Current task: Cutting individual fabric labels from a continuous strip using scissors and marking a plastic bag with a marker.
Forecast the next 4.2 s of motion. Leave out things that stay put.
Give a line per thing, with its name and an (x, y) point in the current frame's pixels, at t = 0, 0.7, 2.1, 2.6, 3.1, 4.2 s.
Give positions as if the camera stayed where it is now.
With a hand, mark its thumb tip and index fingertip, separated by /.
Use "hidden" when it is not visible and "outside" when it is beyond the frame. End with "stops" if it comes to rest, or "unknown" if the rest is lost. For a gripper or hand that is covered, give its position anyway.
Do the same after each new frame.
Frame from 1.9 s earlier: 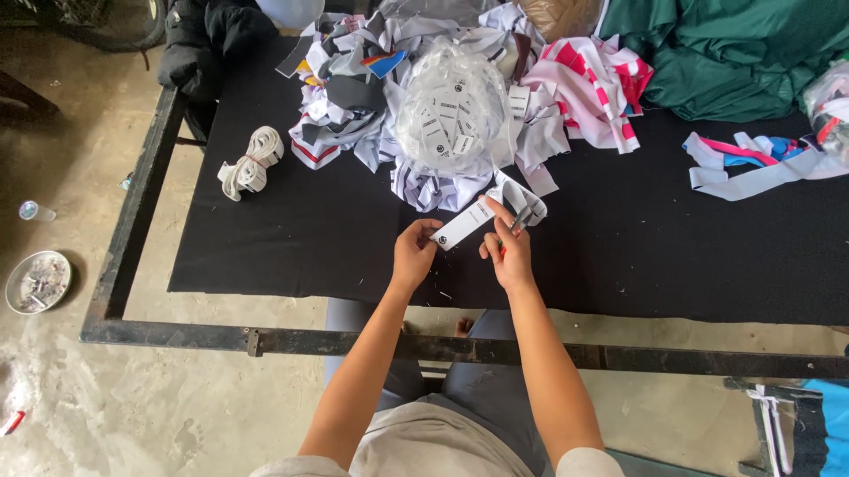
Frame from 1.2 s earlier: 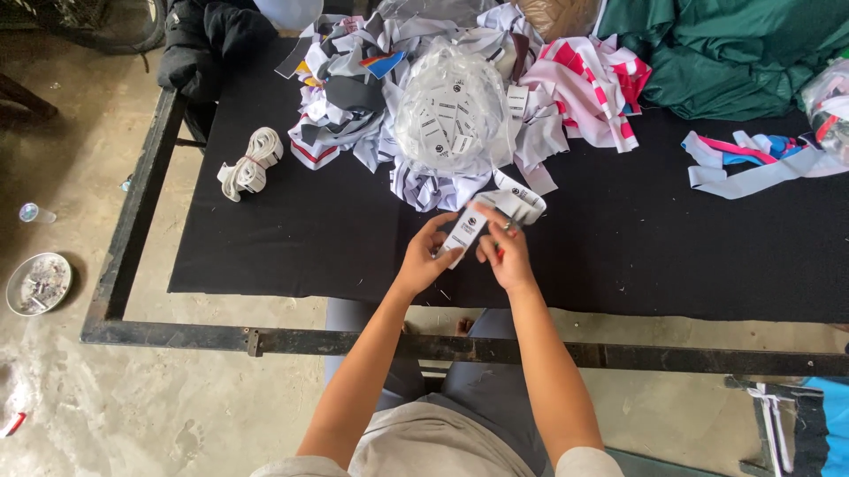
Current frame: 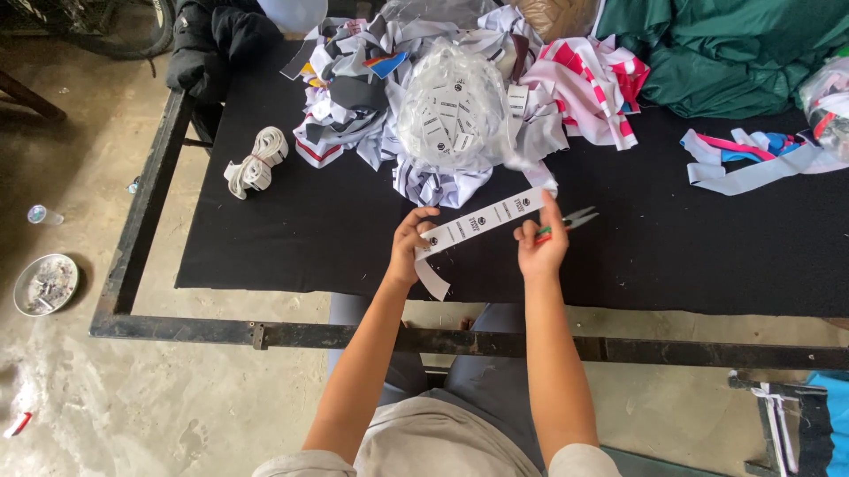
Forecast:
white printed label strip: (486, 219) (472, 222) (466, 223) (463, 228) (461, 230) (470, 221)
small thread snip scissors: (568, 223) (519, 216) (491, 230) (482, 224) (488, 226) (490, 230)
left hand: (428, 245)/(438, 210) (440, 224)/(441, 211) (455, 234)/(452, 214) (452, 232)/(450, 208) (443, 229)/(440, 214) (451, 235)/(446, 217)
right hand: (551, 206)/(546, 189) (492, 216)/(497, 199) (463, 241)/(469, 208) (469, 232)/(473, 208) (475, 224)/(475, 213) (476, 221)/(480, 232)

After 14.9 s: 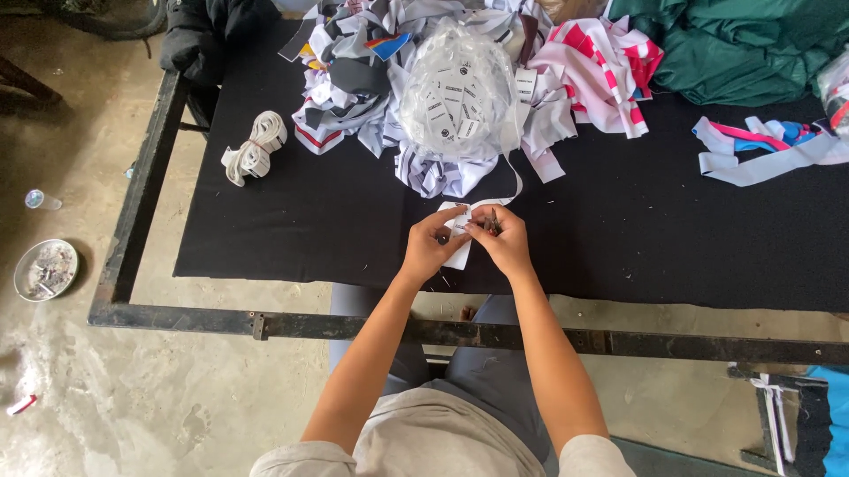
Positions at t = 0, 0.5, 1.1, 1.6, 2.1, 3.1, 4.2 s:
white printed label strip: (475, 208) (474, 212) (458, 227) (454, 231) (469, 218) (466, 217) (478, 209)
small thread snip scissors: (488, 225) (506, 220) (515, 216) (516, 215) (565, 197) (487, 100) (474, 224)
single cut white label: hidden hidden (463, 213) (463, 213) (509, 173) (464, 123) (462, 123)
left hand: (469, 238)/(464, 211) (467, 238)/(462, 218) (443, 216)/(443, 207) (433, 209)/(430, 202) (431, 208)/(430, 201) (438, 208)/(438, 201) (422, 205)/(424, 193)
right hand: (466, 227)/(472, 215) (479, 216)/(489, 209) (489, 211)/(495, 205) (490, 214)/(493, 211) (534, 189)/(542, 188) (494, 116)/(500, 111) (464, 219)/(452, 205)

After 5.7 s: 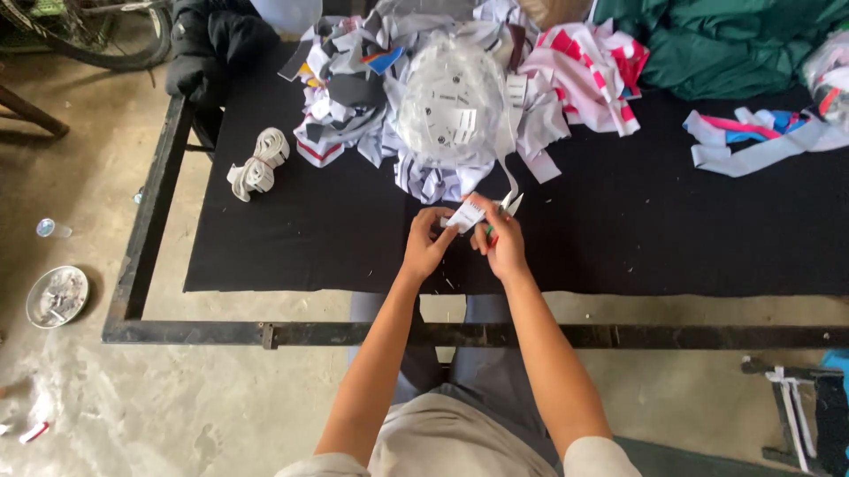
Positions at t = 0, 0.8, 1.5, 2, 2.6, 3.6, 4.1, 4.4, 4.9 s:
white printed label strip: (468, 215) (501, 222) (467, 239) (450, 226) (449, 227) (486, 202) (494, 190) (495, 187) (485, 190)
small thread snip scissors: (505, 213) (556, 208) (497, 220) (466, 241) (484, 229) (559, 189) (572, 190) (581, 193) (550, 196)
left hand: (458, 226)/(455, 214) (465, 264)/(467, 267) (458, 218)/(471, 223) (452, 220)/(444, 208) (453, 218)/(436, 200) (458, 223)/(456, 220) (436, 216)/(437, 202) (426, 217)/(426, 202) (426, 205)/(422, 194)
right hand: (493, 202)/(473, 190) (536, 203)/(529, 183) (471, 224)/(466, 219) (442, 251)/(445, 261) (460, 238)/(446, 237) (527, 187)/(527, 169) (545, 183)/(549, 161) (553, 184)/(565, 160) (527, 193)/(539, 168)

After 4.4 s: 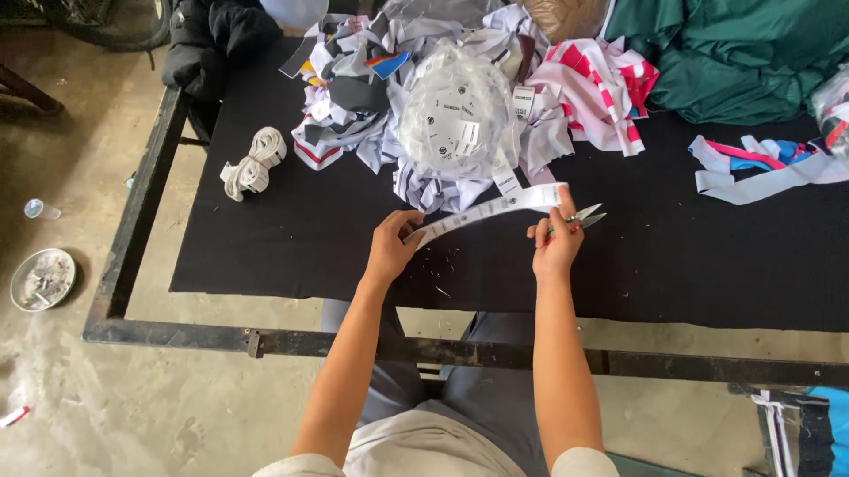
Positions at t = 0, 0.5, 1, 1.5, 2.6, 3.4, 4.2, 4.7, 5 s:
white printed label strip: (494, 207) (483, 208) (476, 220) (481, 219) (483, 220) (476, 217) (463, 210) (465, 219) (469, 227)
small thread snip scissors: (581, 219) (550, 219) (470, 247) (485, 240) (488, 237) (513, 227) (476, 246) (486, 242) (511, 225)
left hand: (422, 232)/(422, 218) (422, 221)/(419, 209) (435, 228)/(435, 207) (440, 235)/(444, 216) (442, 242)/(447, 223) (429, 230)/(425, 238) (432, 226)/(424, 241) (450, 246)/(443, 250) (438, 243)/(435, 245)
right hand: (553, 207)/(566, 183) (526, 214)/(540, 189) (452, 242)/(458, 224) (475, 228)/(468, 222) (485, 232)/(475, 223) (506, 216)/(517, 198) (456, 247)/(452, 212) (462, 245)/(447, 223) (484, 225)/(476, 206)

